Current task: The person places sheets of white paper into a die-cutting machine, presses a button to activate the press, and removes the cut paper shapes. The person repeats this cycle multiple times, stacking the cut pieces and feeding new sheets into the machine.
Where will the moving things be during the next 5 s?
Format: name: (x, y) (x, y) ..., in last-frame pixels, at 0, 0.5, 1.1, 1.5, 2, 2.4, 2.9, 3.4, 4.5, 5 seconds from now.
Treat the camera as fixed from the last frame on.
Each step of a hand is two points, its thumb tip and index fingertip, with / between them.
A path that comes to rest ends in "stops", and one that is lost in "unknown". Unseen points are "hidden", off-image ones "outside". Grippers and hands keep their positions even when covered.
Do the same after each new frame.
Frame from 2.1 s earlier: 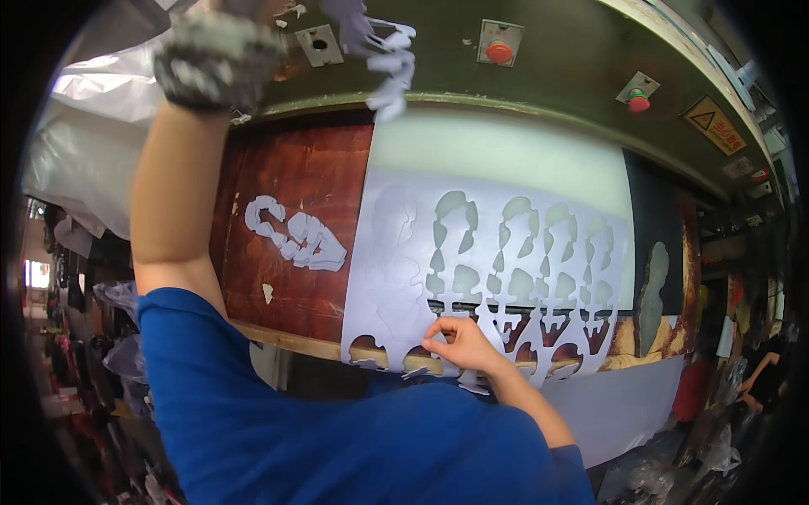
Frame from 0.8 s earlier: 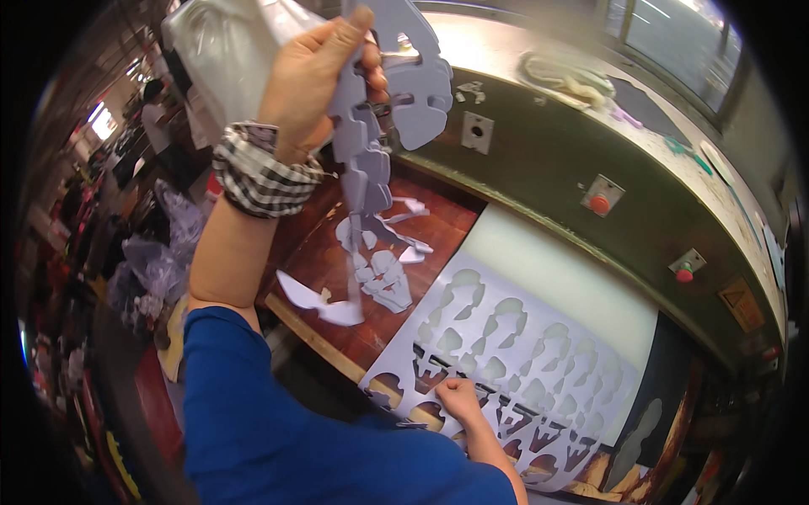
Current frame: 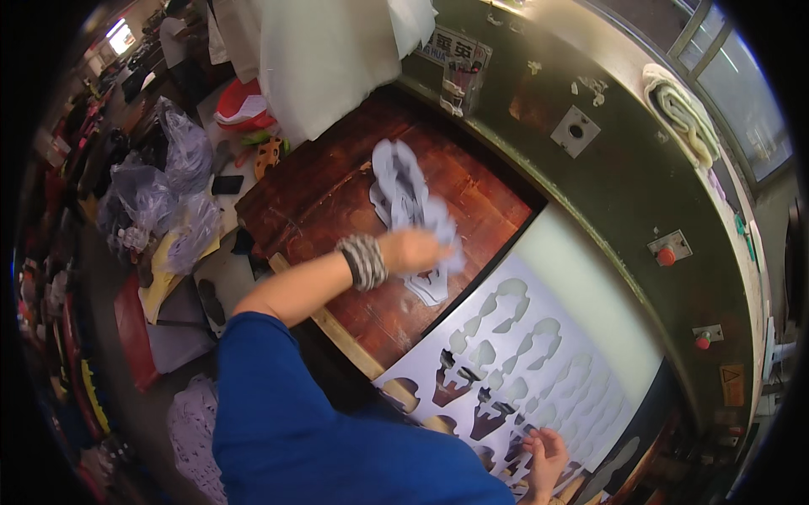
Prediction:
bunch of cut lavender paper shapes: (411, 208) (409, 227) stops
lavender sheet with cut-out holes: (518, 379) (522, 338) (404, 344) (189, 395) (195, 490) outside stops
left hand: (437, 260)/(459, 251) (446, 357)/(447, 326) (284, 427)/(293, 415) (171, 478)/(176, 474) outside (382, 466)/(381, 461) (422, 486)/(422, 482) (412, 485)/(410, 482) outside outside
right hand: (536, 439)/(540, 432) (580, 454)/(587, 453) (412, 407)/(416, 388) (100, 328)/(112, 328) (162, 458)/(150, 454) (231, 432)/(229, 431) (283, 495)/(285, 497) outside outside outside

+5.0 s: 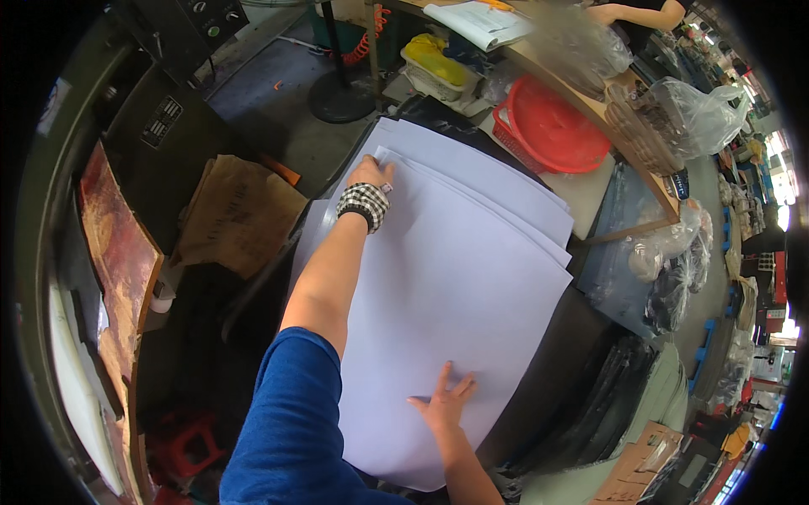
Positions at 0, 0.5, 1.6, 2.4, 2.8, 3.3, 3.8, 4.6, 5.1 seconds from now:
large plain lavender sheet: (436, 316) (419, 348) (418, 405) (419, 452) (415, 492) outside (396, 469) (383, 423) (392, 422)
left hand: (394, 166)/(373, 163) (391, 342)/(414, 325) (365, 493)/(396, 487) outside outside outside (295, 412)/(298, 408) (312, 430)/(294, 414) (311, 435)/(296, 428)
right hand: (408, 401)/(448, 364) (415, 389)/(450, 356) (442, 454)/(442, 458) (445, 499)/outside outside outside outside unknown

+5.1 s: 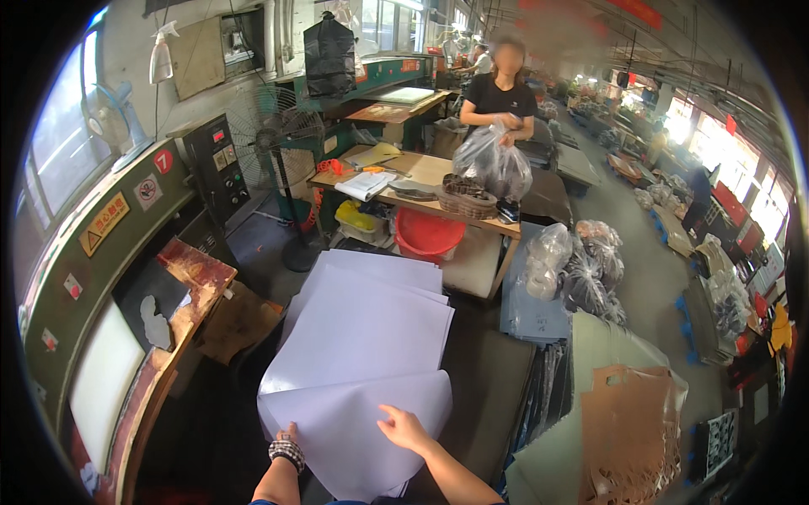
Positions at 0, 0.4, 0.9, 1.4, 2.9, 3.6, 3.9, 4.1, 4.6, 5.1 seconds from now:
large plain lavender sheet: (358, 429) (361, 422) (356, 435) (355, 431) (345, 444) (330, 499) outside (313, 502) outside (97, 463)
left hand: (294, 428)/(284, 436) (289, 428)/(294, 439) (290, 435)/(286, 446) (275, 432)/(280, 442) (288, 443)/(296, 445) (240, 498)/(248, 496) (198, 496)/outside (177, 501)/outside unknown
right hand: (377, 422)/(380, 404) (416, 408)/(414, 401) (431, 389)/(447, 382) (432, 380)/(444, 386) (412, 439)/(422, 445) (412, 504)/outside outside (398, 491)/(427, 502) (381, 426)/(353, 432) (115, 379)/(127, 369)

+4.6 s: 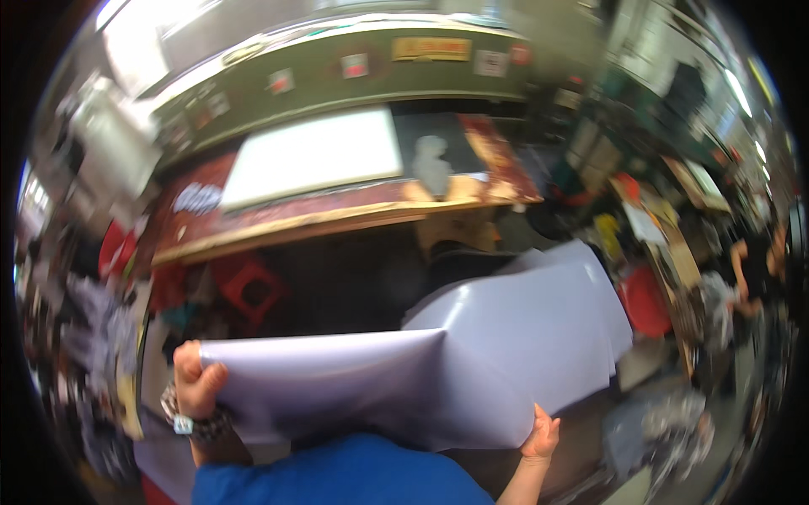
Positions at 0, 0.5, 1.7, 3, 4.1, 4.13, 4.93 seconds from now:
large plain lavender sheet: (373, 385) (331, 265) (291, 210) (319, 210) (329, 208) stops
left hand: (221, 365)/(214, 378) (157, 211)/(165, 237) (165, 172)/(173, 175) (222, 178)/(221, 176) (232, 185)/(226, 192) (231, 191)/(225, 198) (233, 196)/(226, 196)
right hand: (561, 417)/(525, 398) (419, 188)/(424, 186) (342, 103)/(348, 101) (392, 137)/(402, 139) (398, 155)/(412, 161) (397, 162)/(411, 168) (441, 208)/(455, 180)

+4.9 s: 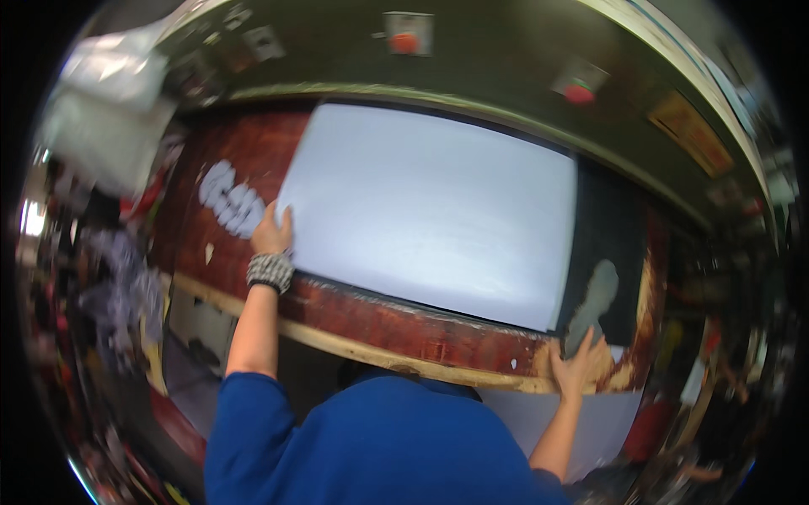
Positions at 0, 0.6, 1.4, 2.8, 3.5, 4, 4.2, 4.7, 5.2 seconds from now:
large plain lavender sheet: (427, 215) (432, 206) (436, 207) (430, 316) stops
grey sole-shaped cutting die: (592, 307) (557, 307) (409, 215) (314, 252) (314, 252) (308, 291) (343, 316) (356, 388) (356, 388)
red-brown sliding press table with cutting board: (417, 246) (417, 246) (417, 246) (407, 268) (452, 292) (399, 305) (395, 302) (387, 304) (384, 353)
left hand: (288, 211)/(277, 202) (295, 207)/(285, 195) (294, 218)/(289, 200) (290, 290)/(292, 283) (279, 332)/(279, 323) (285, 388)/(285, 384) (286, 393)/(287, 389) (284, 387)/(285, 384) (278, 392)/(279, 389)
right hand: (558, 348)/(593, 326) (525, 345)/(565, 326) (386, 282)/(416, 255) (546, 291)/(609, 322) (393, 374)/(398, 372) (297, 352)/(313, 320) (325, 388)/(356, 341) (398, 382)/(456, 374) (492, 489)/outside

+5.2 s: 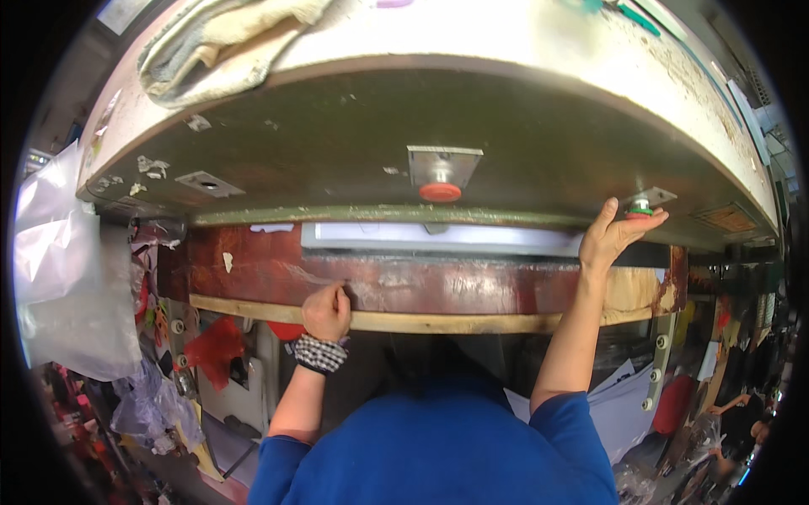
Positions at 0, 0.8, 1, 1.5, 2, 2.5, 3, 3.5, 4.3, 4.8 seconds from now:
grey sole-shaped cutting die: (436, 229) (436, 229) (416, 264) (480, 297) (492, 216) (492, 216) (492, 216) (475, 265) (534, 252) hidden
red-brown sliding press table with cutting board: (430, 265) (425, 302) (411, 316) (411, 320) (426, 274) (447, 234) (448, 262) (436, 305) (444, 287) (465, 245)
left hand: (341, 285)/(342, 280) (339, 355)/(339, 350) (341, 389)/(341, 384) (345, 408)/(346, 403) (338, 335)/(338, 330) (336, 257)/(337, 255) (331, 286)/(333, 284) (331, 389)/(331, 387) (330, 363)/(330, 362) (322, 266)/(324, 267)
right hand: (607, 199)/(658, 217) (448, 303)/(475, 260) (410, 328)/(434, 284) (479, 357)/(510, 326) (547, 234)/(615, 211) (591, 191)/(648, 200) (518, 314)/(517, 311) (463, 325)/(497, 285) (558, 262)/(606, 235) (579, 174)/(639, 178)

